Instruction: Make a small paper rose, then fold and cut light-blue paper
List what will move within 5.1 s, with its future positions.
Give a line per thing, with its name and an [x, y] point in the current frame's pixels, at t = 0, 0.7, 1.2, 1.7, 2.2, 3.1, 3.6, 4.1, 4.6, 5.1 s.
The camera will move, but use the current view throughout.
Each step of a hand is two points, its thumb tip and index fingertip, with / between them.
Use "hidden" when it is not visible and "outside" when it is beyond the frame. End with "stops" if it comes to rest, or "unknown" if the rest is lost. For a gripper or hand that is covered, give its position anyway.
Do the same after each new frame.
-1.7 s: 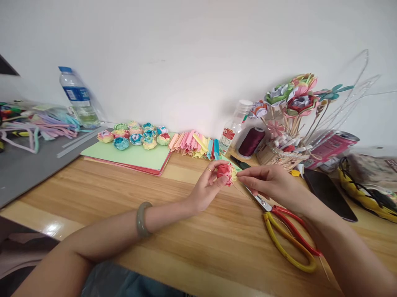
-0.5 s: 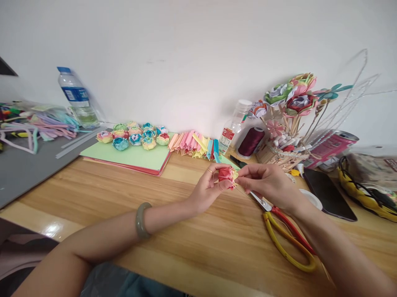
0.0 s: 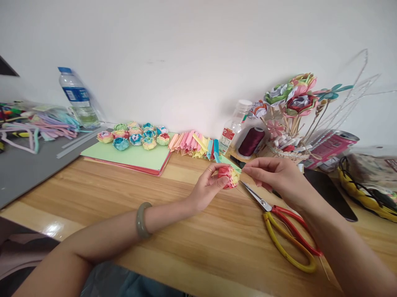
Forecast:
red and yellow paper rose: [230, 177] [229, 187] [229, 178] [225, 172] [225, 173] [228, 176] [228, 176] [226, 179] [224, 179] [223, 176]
left hand: [230, 177]/[228, 169] [227, 174]/[234, 180] [226, 173]/[230, 167] [230, 179]/[228, 163] [231, 181]/[228, 166] [226, 172]/[230, 164] [224, 170]/[230, 162] [213, 160]/[235, 171] [218, 165]/[228, 168] [219, 168]/[226, 166]
right hand: [241, 167]/[241, 174] [237, 183]/[237, 190] [238, 179]/[236, 184] [231, 181]/[233, 183] [232, 176]/[231, 180] [236, 178]/[234, 182] [237, 171]/[238, 178] [237, 174]/[236, 178] [234, 178]/[229, 181] [232, 177]/[230, 181]

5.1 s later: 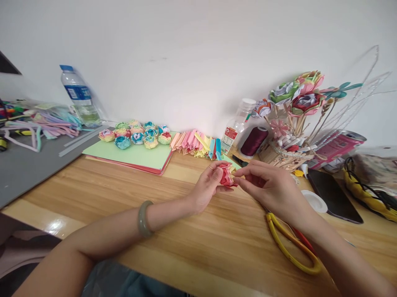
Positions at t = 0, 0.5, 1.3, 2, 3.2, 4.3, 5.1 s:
left hand: [223, 168]/[229, 165] [225, 169]/[230, 168] [227, 171]/[227, 167] [226, 171]/[227, 168] [231, 174]/[230, 168] [229, 170]/[230, 169] [214, 158]/[228, 170]
right hand: [235, 178]/[233, 181] [238, 177]/[236, 183] [231, 184]/[228, 191] [232, 179]/[229, 185] [227, 183]/[229, 187] [227, 184]/[230, 189] [238, 180]/[234, 180]

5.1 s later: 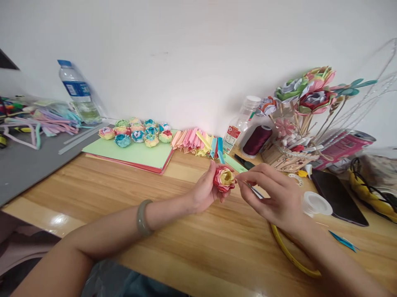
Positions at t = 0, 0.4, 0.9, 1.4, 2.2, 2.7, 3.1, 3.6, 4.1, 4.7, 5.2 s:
red and yellow paper rose: [225, 179] [223, 179] [224, 181] [223, 184] [223, 180] [236, 170] [233, 174] [235, 173] [233, 167] [229, 172] [230, 173]
left hand: [216, 158]/[231, 171] [217, 157]/[233, 172] [213, 155]/[231, 173] [215, 156]/[228, 174] [214, 156]/[225, 170] [225, 162]/[232, 166] [225, 161]/[230, 167] [229, 166]/[232, 160] [226, 165]/[228, 158] [236, 175]/[232, 159] [233, 171]/[232, 162]
right hand: [241, 182]/[237, 181] [236, 185]/[228, 180] [221, 196]/[222, 168] [224, 194]/[225, 173] [223, 190]/[224, 165] [236, 178]/[239, 157] [233, 182]/[232, 163] [237, 183]/[235, 158] [235, 179]/[235, 157] [235, 171]/[230, 166] [235, 171]/[231, 167]

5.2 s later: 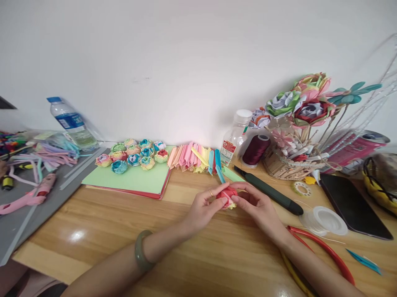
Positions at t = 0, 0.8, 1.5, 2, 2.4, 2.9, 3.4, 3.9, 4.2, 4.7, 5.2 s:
red and yellow paper rose: [228, 198] [225, 196] [222, 193] [226, 194] [230, 194] [232, 191] [232, 196] [184, 186] [153, 181] [94, 171] [94, 171]
left hand: [229, 197]/[230, 183] [219, 185]/[228, 181] [211, 181]/[223, 185] [217, 184]/[227, 186] [209, 176]/[223, 184] [236, 205]/[225, 180] [236, 207]/[230, 185] [187, 194]/[182, 177] unknown
right hand: [232, 196]/[228, 189] [236, 191]/[230, 188] [229, 205]/[225, 183] [230, 204]/[226, 185] [233, 203]/[231, 185] [235, 210]/[231, 178] [230, 211]/[220, 188] [222, 208]/[221, 215] [219, 210]/[220, 217] [217, 211]/[219, 218] [227, 200]/[227, 184]

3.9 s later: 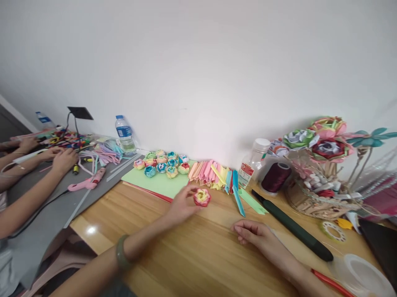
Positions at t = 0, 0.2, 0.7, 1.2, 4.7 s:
red and yellow paper rose: [202, 197] [176, 187] [134, 171] stops
bunch of folded colored paper strips: [213, 175] [213, 175] [213, 175] [214, 176] [224, 177]
right hand: [234, 226]/[233, 235] [231, 227]/[231, 236] [229, 228]/[231, 237] [241, 222]/[242, 206] [223, 174]/[222, 176]

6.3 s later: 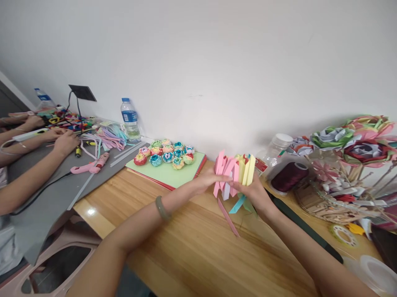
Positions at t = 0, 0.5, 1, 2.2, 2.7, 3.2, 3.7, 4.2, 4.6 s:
bunch of folded colored paper strips: [235, 174] [223, 174] stops
pale yellow paper rose with blue center: [178, 162] [178, 162] [178, 162] [178, 162] [178, 162] [178, 162] [178, 162] [178, 162] [189, 166]
left hand: [235, 182]/[233, 171] [223, 173]/[222, 173] [211, 166]/[212, 156] [203, 177]/[212, 161] unknown
right hand: [229, 181]/[237, 163] [236, 172]/[232, 170] [248, 185]/[247, 176] [238, 191]/[238, 179] [239, 192]/[239, 180] [239, 193]/[239, 180] [240, 194]/[239, 181] [242, 194]/[242, 181] [244, 194]/[244, 181]

